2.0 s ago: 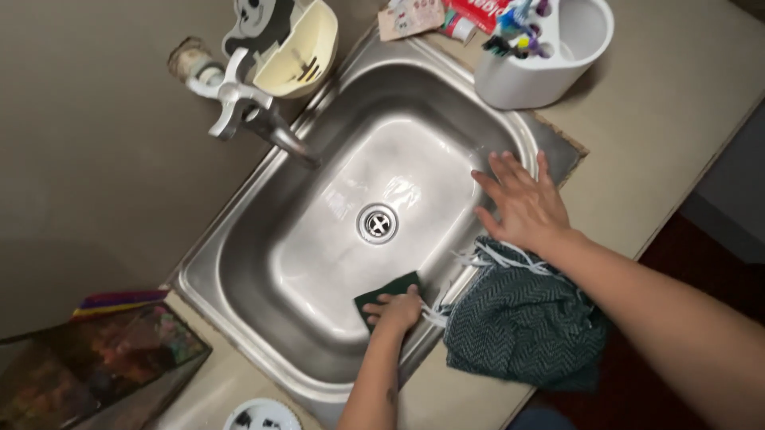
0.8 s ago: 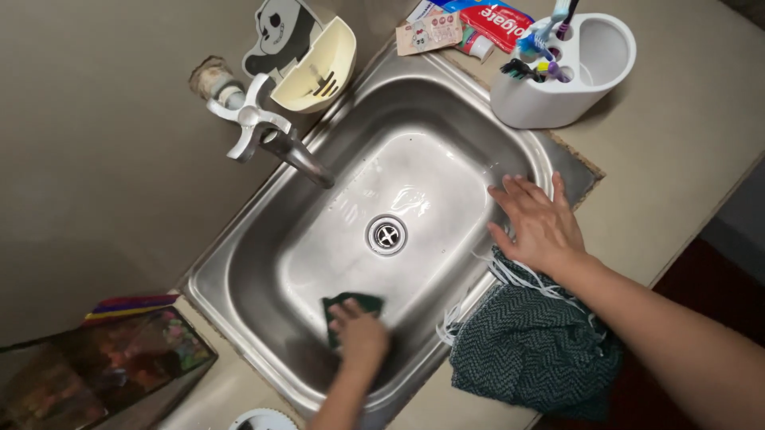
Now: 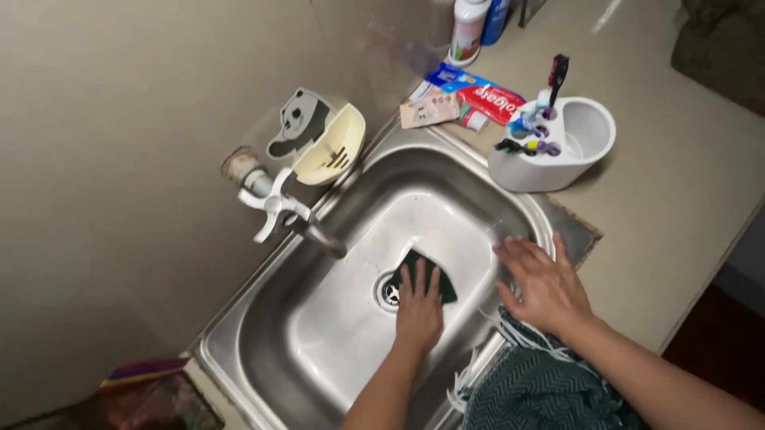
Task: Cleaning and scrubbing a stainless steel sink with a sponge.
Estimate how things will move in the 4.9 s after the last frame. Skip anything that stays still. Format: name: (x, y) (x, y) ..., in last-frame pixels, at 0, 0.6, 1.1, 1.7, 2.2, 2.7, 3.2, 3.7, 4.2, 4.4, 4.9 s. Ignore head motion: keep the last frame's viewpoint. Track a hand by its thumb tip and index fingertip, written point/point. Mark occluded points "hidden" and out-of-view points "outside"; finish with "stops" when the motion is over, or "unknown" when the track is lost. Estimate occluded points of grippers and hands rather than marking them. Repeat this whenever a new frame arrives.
green scouring pad: (423, 278) (393, 206) (302, 330) (390, 319) (476, 307) (506, 272) (508, 245) (532, 236) (449, 157) (466, 173) (461, 155)
white toothbrush holder with toothbrushes: (552, 145) (552, 145) (552, 145) (552, 145) (552, 145) (552, 145) (545, 132) (552, 128) stops
left hand: (437, 300)/(433, 269) (389, 217)/(394, 191) (320, 341)/(306, 326) (481, 322)/(478, 324) (479, 316)/(486, 304) (517, 252)/(513, 252) (515, 249)/(509, 234) (537, 232)/(511, 232) (443, 147)/(431, 163) (461, 161)/(447, 169) (454, 143)/(440, 163)
right hand: (502, 284)/(501, 243) (500, 276)/(500, 241) (504, 275)/(502, 242) (503, 276)/(502, 242) (519, 271)/(513, 250) (511, 225)/(512, 200) (519, 189)/(500, 171) (573, 229)/(576, 218) (558, 230)/(567, 221) stops

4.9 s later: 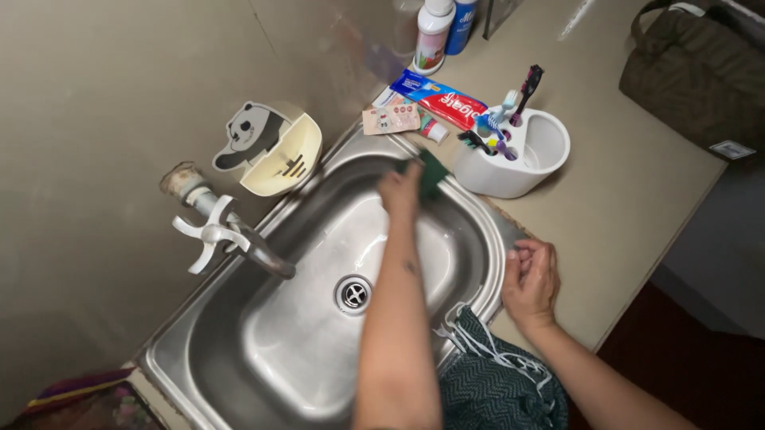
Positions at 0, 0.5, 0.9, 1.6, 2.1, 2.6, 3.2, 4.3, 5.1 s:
green scouring pad: (426, 173) (457, 210) (471, 216) (484, 229) (413, 167) (429, 181) (489, 278) (490, 254) (422, 372)
dark green herringbone cloth with white strings: (500, 380) (500, 380) (500, 380) (500, 380) (500, 380) (500, 380) (500, 380) (569, 320) (592, 248)
left hand: (419, 162)/(405, 181) (454, 199)/(439, 210) (467, 203)/(465, 204) (481, 219)/(472, 218) (411, 156)/(402, 172) (429, 171)/(424, 187) (496, 276)/(473, 276) (496, 255)/(473, 256) (429, 368)/(418, 365)
right hand: (510, 252)/(520, 243) (511, 253)/(516, 245) (509, 251)/(512, 244) (508, 251)/(517, 228) (503, 256)/(514, 234) (505, 253)/(518, 231) (521, 247)/(527, 230) (574, 293)/(563, 283) (456, 289)/(470, 251)

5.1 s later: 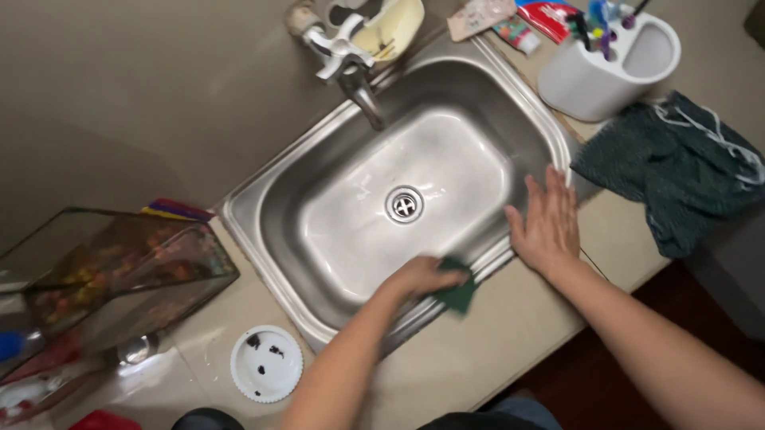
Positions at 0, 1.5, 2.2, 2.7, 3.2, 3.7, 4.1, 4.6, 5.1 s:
green scouring pad: (454, 284) (457, 279) (516, 220) (400, 312) (505, 246) (481, 260) (472, 266) (431, 294) (547, 190)
left hand: (463, 280)/(449, 280) (459, 280)/(453, 271) (527, 216)/(507, 216) (399, 319)/(398, 297) (512, 248)/(494, 230) (487, 271)/(468, 236) (482, 269)/(460, 243) (441, 301)/(423, 270) (563, 191)/(521, 174)
right hand: (509, 210)/(533, 176) (529, 205)/(540, 178) (535, 201)/(543, 176) (564, 190)/(575, 167) (627, 162)/(630, 139) (618, 167)/(620, 146) (615, 168)/(618, 146) (614, 167)/(619, 145) (609, 166)/(614, 147)

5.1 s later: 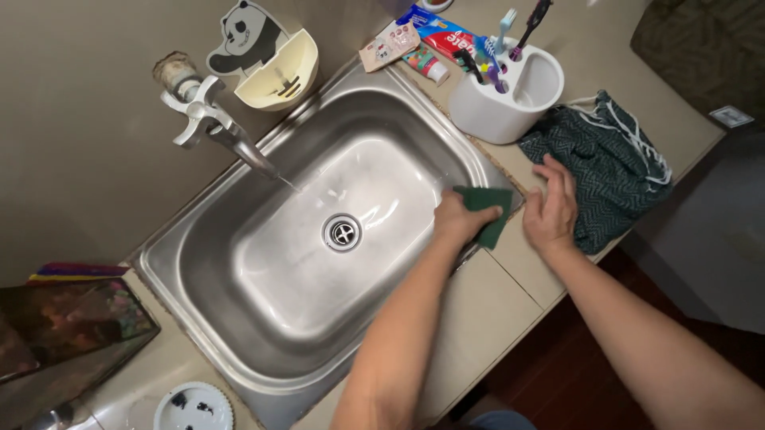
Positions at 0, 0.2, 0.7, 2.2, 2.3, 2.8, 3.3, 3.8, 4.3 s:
green scouring pad: (485, 214) (478, 237) (484, 210) (400, 320) (348, 363) (385, 345) (454, 270) (445, 271) (470, 168)
left hand: (499, 215)/(460, 199) (489, 240)/(458, 221) (502, 216)/(467, 208) (405, 336)/(395, 290) (350, 385)/(348, 339) (392, 353)/(369, 316) (464, 272)/(448, 250) (453, 270)/(437, 265) (477, 156)/(455, 165)
right hand: (535, 189)/(537, 170) (507, 208)/(507, 185) (491, 212)/(500, 182) (485, 207)/(495, 181) (487, 206)/(498, 183) (487, 204)/(499, 177) (501, 204)/(504, 178) stops

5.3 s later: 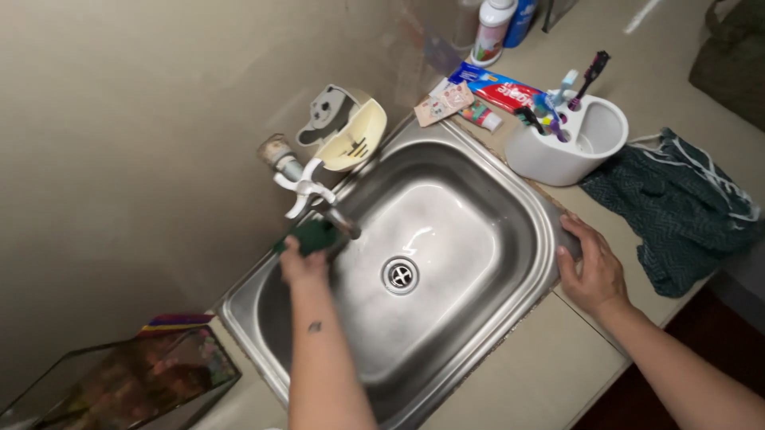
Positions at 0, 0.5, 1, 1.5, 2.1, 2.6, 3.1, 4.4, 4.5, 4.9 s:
green scouring pad: (310, 238) (356, 183) (403, 197) (338, 279) (340, 261) (382, 223) (328, 296) (338, 244) (330, 251) (362, 213)
left hand: (289, 236)/(297, 232) (354, 176)/(346, 176) (396, 188)/(391, 178) (365, 274)/(328, 270) (357, 277)/(339, 254) (394, 231)/(384, 215) (348, 296)/(333, 277) (367, 250)/(360, 231) (352, 263)/(346, 238) (379, 231)/(378, 205)
right hand: (561, 249)/(567, 219) (549, 237)/(556, 209) (552, 241)/(559, 213) (548, 243)/(555, 210) (553, 241)/(562, 212) (550, 242)/(559, 214) (547, 239)/(556, 212) (449, 294)/(474, 246) (448, 293)/(475, 244) (448, 294)/(465, 245)

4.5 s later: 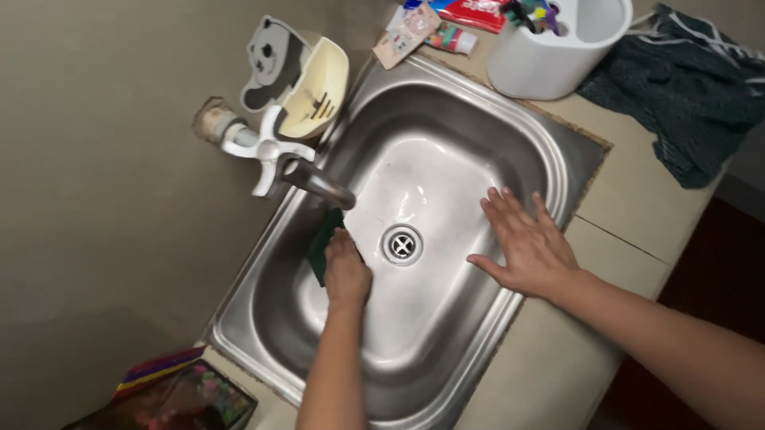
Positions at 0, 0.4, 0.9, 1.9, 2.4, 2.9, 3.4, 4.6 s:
green scouring pad: (326, 245) (349, 195) (357, 181) (344, 195) (303, 299) (446, 247) (331, 245) (382, 343)
left hand: (353, 252)/(339, 226) (372, 210)/(364, 183) (379, 205)/(374, 173) (361, 213)/(361, 186) (335, 292)/(332, 292) (460, 277)/(470, 247) (361, 262)/(352, 232) (383, 332)/(390, 328)
right hand: (470, 259)/(486, 198) (470, 259)/(476, 202) (470, 256)/(476, 200) (469, 256)/(475, 204) (467, 251)/(476, 199) (469, 255)/(474, 203) (465, 251)/(473, 200) (488, 221)/(484, 197)

